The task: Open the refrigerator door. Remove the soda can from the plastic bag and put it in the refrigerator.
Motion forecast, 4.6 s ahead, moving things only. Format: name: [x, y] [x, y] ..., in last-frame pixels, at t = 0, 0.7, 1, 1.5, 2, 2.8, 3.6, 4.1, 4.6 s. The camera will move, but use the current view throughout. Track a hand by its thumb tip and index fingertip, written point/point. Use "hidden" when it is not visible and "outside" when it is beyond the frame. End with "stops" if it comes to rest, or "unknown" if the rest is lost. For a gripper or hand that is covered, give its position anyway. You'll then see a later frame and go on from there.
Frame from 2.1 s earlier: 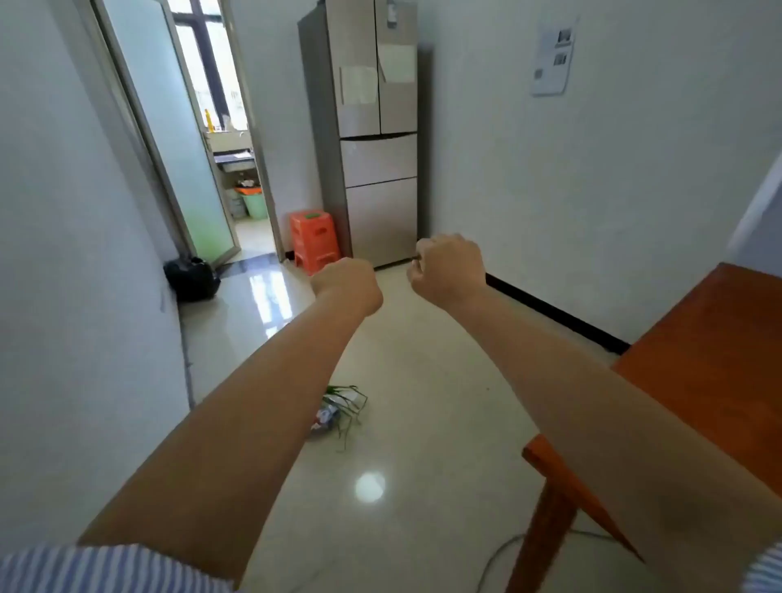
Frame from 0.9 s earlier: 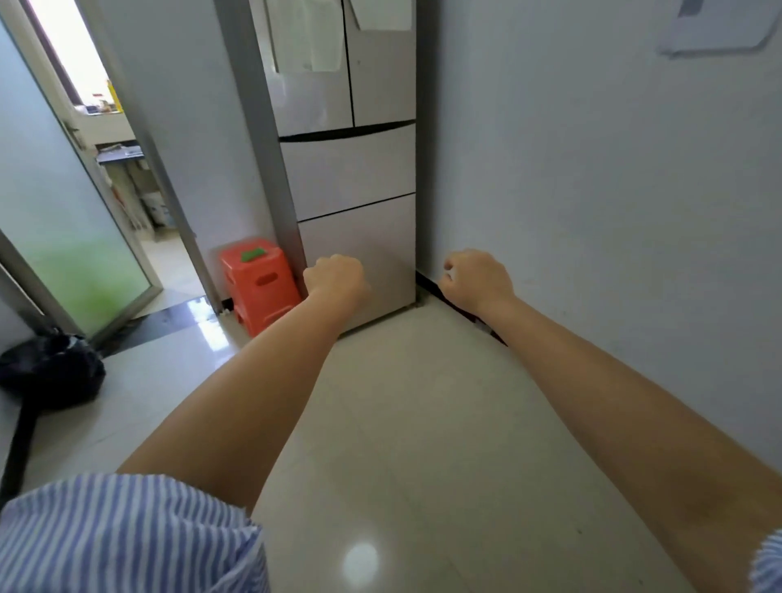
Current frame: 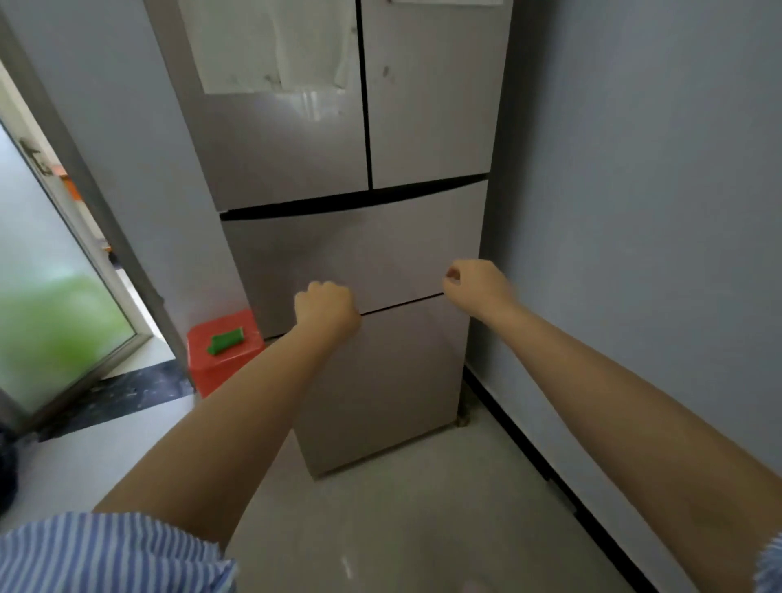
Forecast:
left-hinged upper refrigerator door: [279, 92] [281, 67] [283, 67] [316, 70] outside outside hidden hidden hidden
right-hinged upper refrigerator door: [434, 86] [430, 63] [436, 65] [482, 72] [568, 23] hidden hidden hidden hidden
left hand: [345, 309]/[336, 302] [340, 174]/[343, 190] [339, 170]/[342, 181] [315, 207]/[321, 204] [328, 259]/[304, 249] unknown
right hand: [449, 275]/[450, 279] [382, 164]/[384, 183] [384, 166]/[383, 182] [458, 183]/[446, 186] [433, 229]/[420, 231] unknown

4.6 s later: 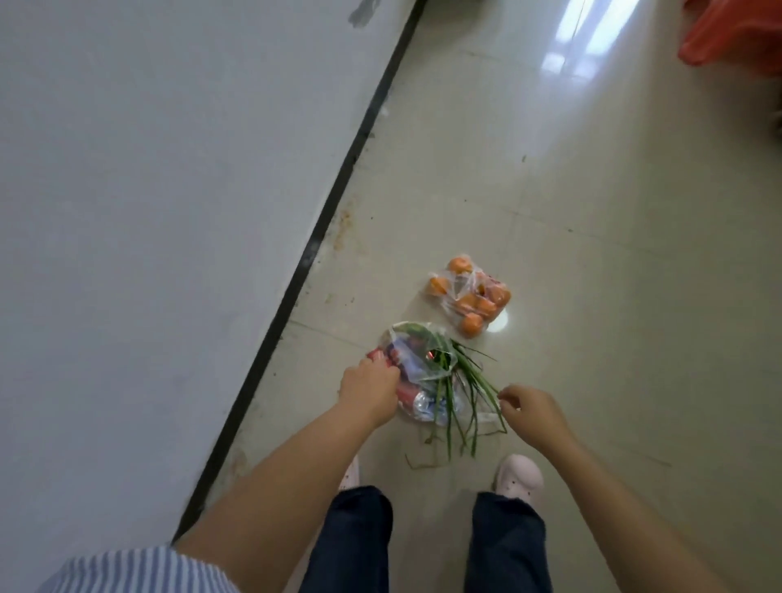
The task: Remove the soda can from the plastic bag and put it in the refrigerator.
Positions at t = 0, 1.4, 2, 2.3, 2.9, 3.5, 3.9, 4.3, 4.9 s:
red Coca-Cola can: [412, 397] [412, 397] [406, 398] [420, 403] [399, 391] [394, 399] [390, 401] stops
clear plastic bag with green vegetables: [434, 379] [419, 383] [411, 377] [415, 378] stops
left hand: [391, 382]/[389, 366] [402, 416]/[397, 409] [366, 402]/[381, 385] [381, 412]/[392, 386] [399, 406]/[402, 375] [399, 407]/[402, 384] [393, 410]/[397, 385] [390, 414]/[396, 390] [390, 414]/[397, 393]
right hand: [502, 400]/[497, 399] [419, 435]/[419, 429] [403, 408]/[413, 384] [418, 414]/[426, 386] [440, 420]/[437, 412] [429, 430]/[429, 425] [429, 440]/[430, 428] [415, 419]/[412, 410] [442, 427]/[441, 421]

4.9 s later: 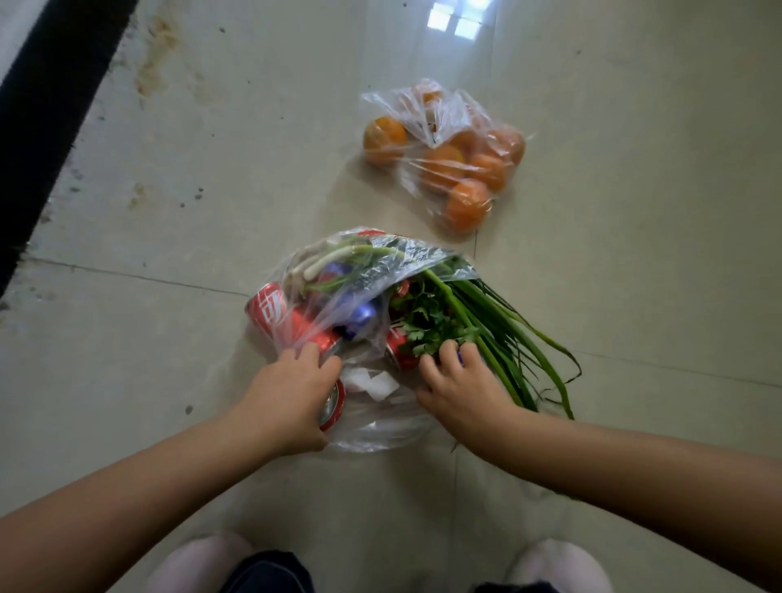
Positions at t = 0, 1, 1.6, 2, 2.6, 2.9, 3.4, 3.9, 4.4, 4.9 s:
red Coca-Cola can: [330, 403] [658, 287] hidden hidden hidden hidden hidden hidden hidden hidden
left hand: [330, 424]/[339, 364] [776, 359]/[676, 113] unknown
right hand: [462, 423]/[456, 409] outside unknown

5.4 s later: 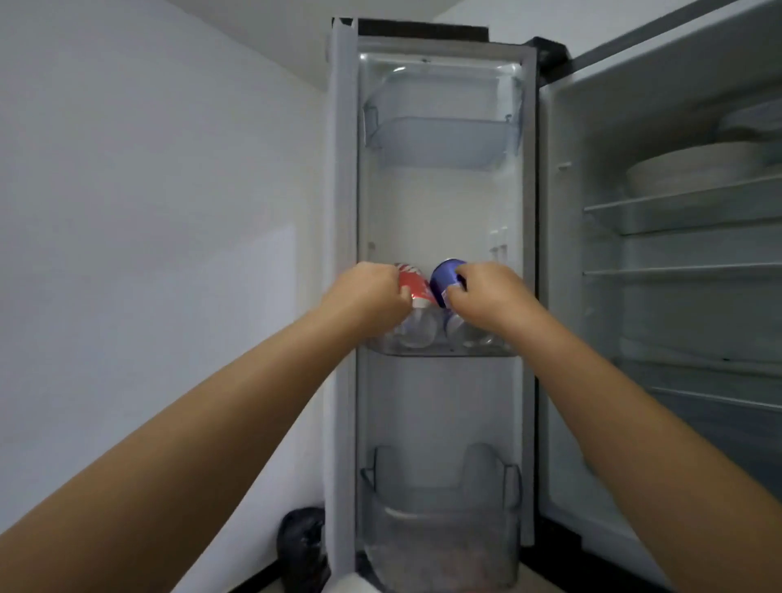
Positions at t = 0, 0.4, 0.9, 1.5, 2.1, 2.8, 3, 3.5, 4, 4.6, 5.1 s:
left hand: [401, 276]/[391, 288] [145, 524]/[155, 507] unknown
right hand: [456, 284]/[460, 301] [289, 416]/[293, 385] outside outside outside unknown

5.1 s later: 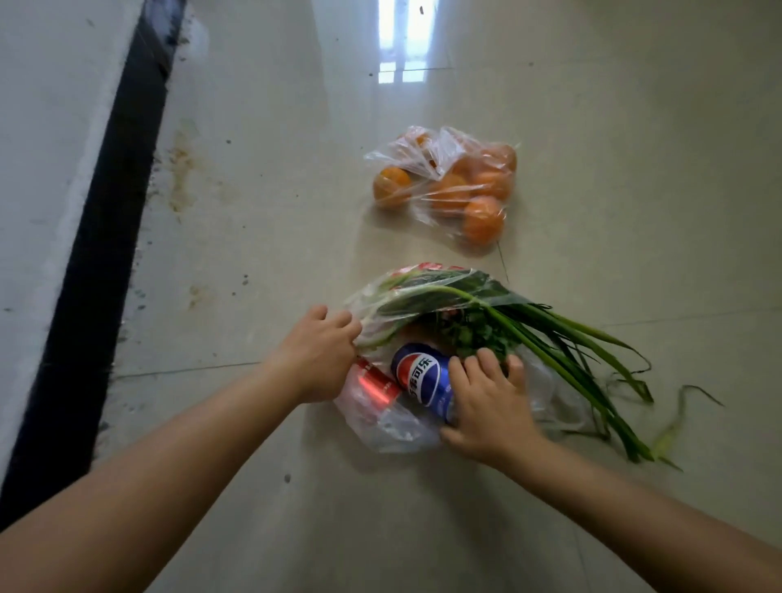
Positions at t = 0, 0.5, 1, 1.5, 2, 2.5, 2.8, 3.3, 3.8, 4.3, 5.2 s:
red Coca-Cola can: [370, 383] [370, 383] [367, 396] [392, 406] [444, 424] [445, 441] [455, 437] outside hidden hidden hidden
blue Pepsi can: [428, 378] [432, 415] [480, 431] [501, 434] [530, 442] [521, 438] [532, 443] outside hidden hidden hidden
left hand: [354, 364]/[354, 350] [359, 399]/[389, 375] [359, 398]/[392, 353] [405, 418]/[414, 371] [444, 451]/[445, 395] [425, 476]/[425, 412] [446, 470]/[445, 399] outside/[765, 184] unknown
right hand: [444, 460]/[464, 390] [416, 424]/[429, 376] [463, 451]/[462, 383] [488, 458]/[488, 385] [521, 467]/[525, 396] [512, 457]/[520, 390] [532, 468]/[534, 403] outside unknown

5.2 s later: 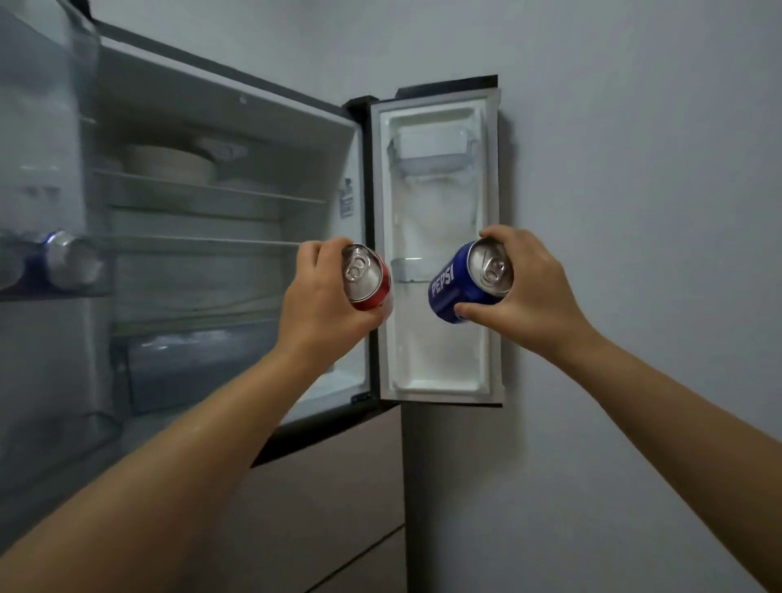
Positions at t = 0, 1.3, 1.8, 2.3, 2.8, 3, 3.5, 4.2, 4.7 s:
red Coca-Cola can: [365, 280] [417, 261] [419, 250] [419, 250] hidden hidden hidden hidden hidden
blue Pepsi can: [468, 280] [453, 253] [447, 246] [447, 246] hidden hidden hidden hidden hidden
left hand: [390, 306]/[354, 242] [424, 225]/[411, 229] [415, 247]/[410, 243] [297, 416]/[282, 404] unknown
right hand: [455, 310]/[472, 238] [435, 219]/[446, 218] [443, 238]/[450, 251] [351, 369]/[338, 356] unknown

